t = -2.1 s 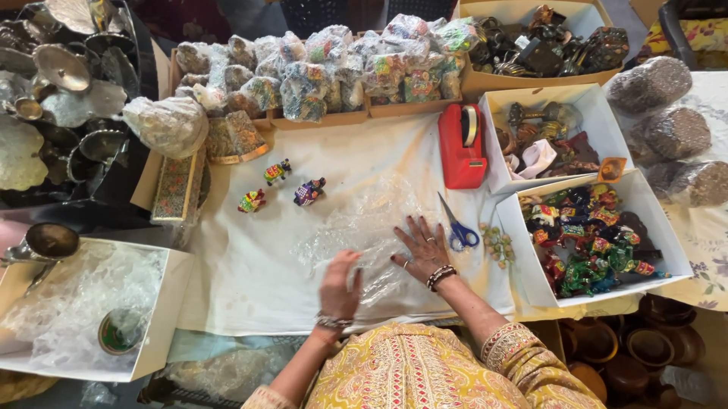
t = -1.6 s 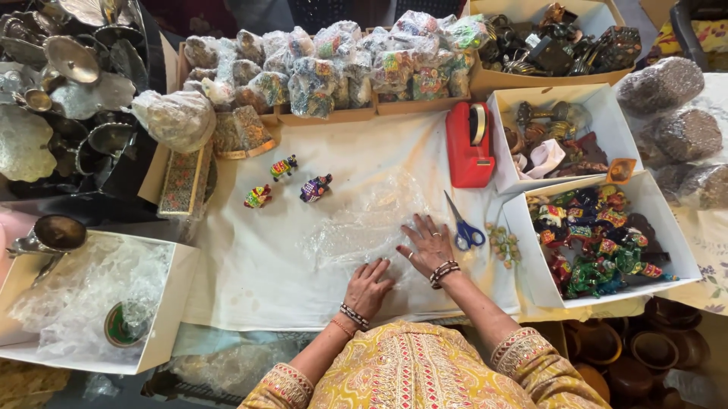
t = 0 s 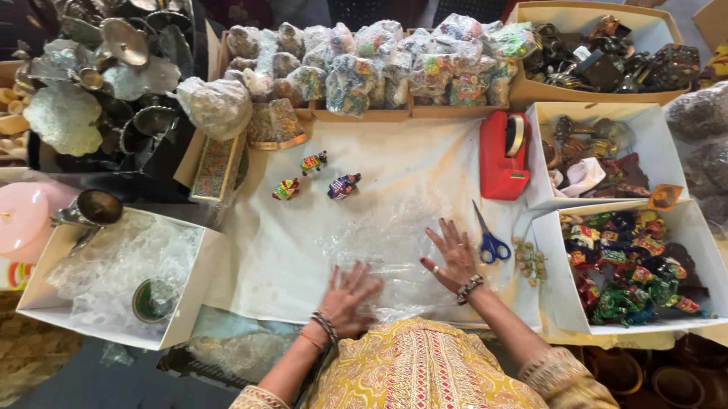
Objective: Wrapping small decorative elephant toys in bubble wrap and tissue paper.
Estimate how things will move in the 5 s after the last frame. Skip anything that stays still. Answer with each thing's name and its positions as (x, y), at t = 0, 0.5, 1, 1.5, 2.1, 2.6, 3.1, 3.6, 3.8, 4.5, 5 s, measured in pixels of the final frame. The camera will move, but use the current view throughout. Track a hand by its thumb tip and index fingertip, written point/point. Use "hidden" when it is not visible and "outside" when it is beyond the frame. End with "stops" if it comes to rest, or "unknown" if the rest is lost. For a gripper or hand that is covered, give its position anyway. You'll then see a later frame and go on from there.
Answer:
clear bubble wrap sheet: (392, 256) (405, 249) (403, 251) (400, 244) (393, 240) (395, 240) (392, 245) (395, 238) (391, 238) (403, 256) (403, 255)
left hand: (368, 315)/(378, 275) (384, 267)/(382, 264) (357, 227)/(356, 212) (409, 290)/(409, 254) (356, 253)/(336, 239) (401, 264)/(387, 256) (354, 262)/(351, 260) (412, 293)/(417, 265) (418, 276)/(418, 272) (414, 268)/(405, 229) (414, 271)/(405, 227)
right hand: (420, 263)/(425, 231) (441, 289)/(436, 274) (442, 243)/(439, 248) (411, 269)/(403, 257) (413, 260)/(420, 219) (419, 241)/(419, 220) (413, 252)/(420, 219) (417, 247)/(421, 220) (417, 245)/(419, 220) (421, 268)/(425, 223) (408, 261)/(420, 226)

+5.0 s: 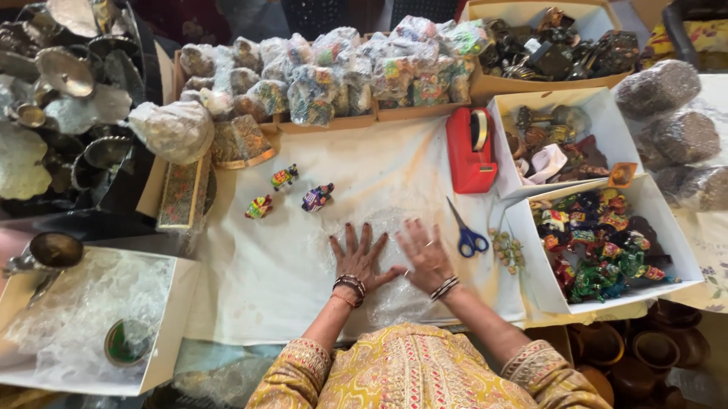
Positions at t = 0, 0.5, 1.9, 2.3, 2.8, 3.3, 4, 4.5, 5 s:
clear bubble wrap sheet: (387, 261) (385, 262) (389, 249) (394, 245) (386, 252) (388, 250) (390, 250) (377, 267) (364, 265)
ribbed metal swan figurine: hidden hidden hidden hidden hidden hidden (584, 127) (479, 241) (431, 257)
left hand: (398, 276)/(385, 233) (400, 275)/(385, 232) (429, 263)/(412, 230) (433, 262)/(418, 227) (413, 268)/(411, 234) (429, 265)/(416, 232) (430, 265)/(412, 234) (415, 276)/(409, 245) (431, 292)/(423, 258)
right hand: (392, 267)/(399, 230) (405, 275)/(405, 242) (492, 173)/(484, 172) (556, 68)/(554, 70) (573, 58)/(576, 44) (583, 61)/(583, 54) (614, 110)/(604, 108) (506, 237)/(492, 233) (448, 255)/(439, 252)

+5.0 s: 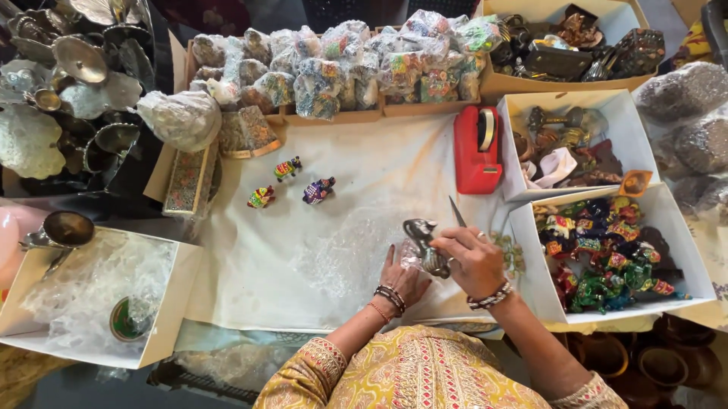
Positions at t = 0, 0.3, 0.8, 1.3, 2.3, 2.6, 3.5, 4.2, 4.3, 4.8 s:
clear bubble wrap sheet: (364, 252) (362, 249) (372, 247) (371, 248) (374, 249) (371, 251) (390, 255) (403, 256) (400, 244) (402, 231)
ribbed metal swan figurine: (427, 248) (397, 257) (434, 231) (395, 241) (396, 246) (384, 253) (398, 245) (398, 245) (398, 245) (388, 240)
left hand: (428, 285)/(423, 250) (438, 309)/(436, 265) (427, 304)/(429, 274) (423, 317)/(434, 298) (418, 318)/(428, 306) (421, 316)/(429, 305) (384, 237)/(385, 236) (367, 215)/(362, 214) (360, 219)/(356, 217) (390, 284)/(363, 238)
right hand: (443, 247)/(435, 242) (415, 251)/(403, 248) (441, 231)/(437, 226) (411, 242)/(415, 238) (396, 275)/(398, 233) (407, 272)/(377, 242) (426, 251)/(427, 238) (444, 208)/(443, 208) (438, 191)/(431, 189) (389, 256)/(400, 217)

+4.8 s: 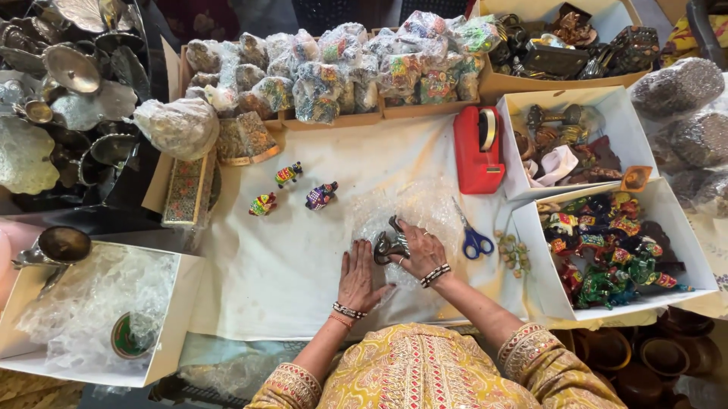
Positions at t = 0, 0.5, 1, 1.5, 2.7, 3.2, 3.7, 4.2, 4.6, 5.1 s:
clear bubble wrap sheet: (404, 233) (404, 238) (403, 240) (403, 220) (410, 211) (408, 217) (420, 213) (414, 217) (413, 220) (419, 211)
ribbed metal swan figurine: (391, 243) (397, 236) (400, 234) (400, 234) (402, 233) (396, 231) (407, 237) (399, 228) (401, 234) (407, 230)
left hand: (393, 287)/(365, 241) (391, 289)/(388, 260) (372, 301)/(376, 283) (379, 216)/(378, 212) (399, 220)/(406, 208) (368, 207)/(352, 188) (405, 220)/(407, 213) (418, 246)/(419, 241) (385, 246)/(383, 241) (406, 234)/(405, 233)
right hand: (392, 259)/(401, 219) (402, 249)/(406, 214) (423, 304)/(422, 275) (427, 220)/(431, 216) (407, 237)/(407, 220) (407, 237)/(404, 217) (415, 243)/(412, 220) (417, 242)/(406, 219) (416, 241)/(407, 220) (422, 247)/(409, 220)

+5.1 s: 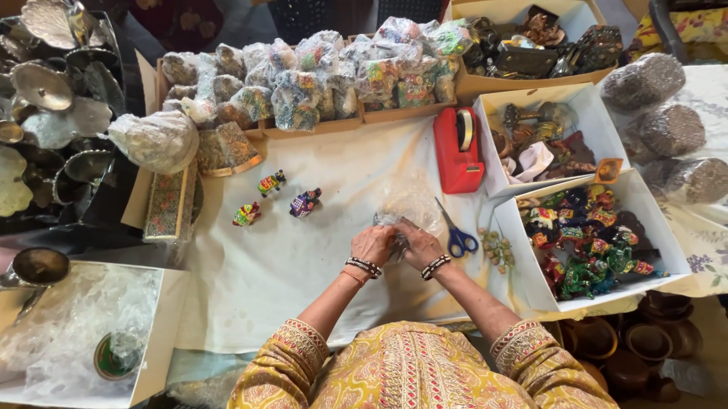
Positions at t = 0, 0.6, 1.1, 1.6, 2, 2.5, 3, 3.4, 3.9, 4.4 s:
clear bubble wrap sheet: (404, 214) (405, 222) (390, 222) (385, 221) (384, 225) (387, 236) (389, 241) stops
left hand: (392, 237)/(391, 236) (394, 241)/(366, 207) (396, 238)/(368, 212) (378, 239)/(377, 230) (382, 206)/(363, 182) (389, 251)/(389, 240) (389, 262)/(392, 254) (384, 267)/(393, 256) (375, 244)/(372, 241) (385, 248)/(380, 250)
right hand: (409, 249)/(394, 223) (445, 234)/(453, 229) (406, 238)/(399, 231) (403, 252)/(392, 231) (405, 248)/(390, 231) (402, 248)/(394, 240) (413, 248)/(408, 235) (404, 266)/(395, 248) (406, 265)/(394, 248) (400, 257)/(401, 254)

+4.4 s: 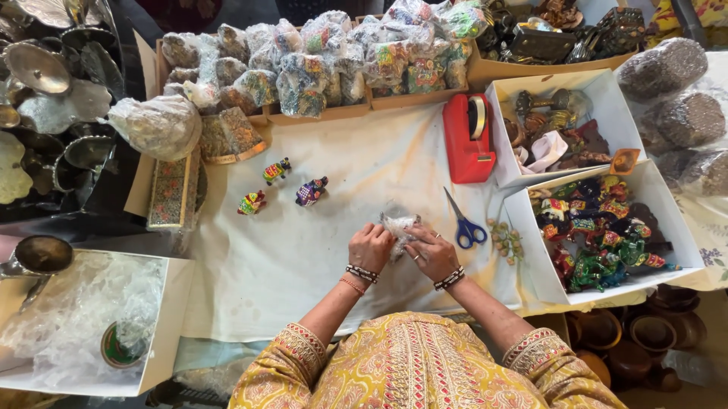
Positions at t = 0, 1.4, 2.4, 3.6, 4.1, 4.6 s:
clear bubble wrap sheet: (399, 232) (404, 237) (392, 254) (406, 240) stops
ribbed metal swan figurine: (399, 234) (404, 239) (392, 255) (405, 242) stops
left hand: (393, 237)/(388, 240) (410, 248)/(400, 227) (387, 242)/(389, 242) (403, 240)/(401, 230) stops
right hand: (407, 247)/(409, 244) (419, 257)/(417, 254) (413, 259)/(400, 249) (416, 230)/(417, 210) (418, 227)/(420, 226) (423, 233)/(413, 231)

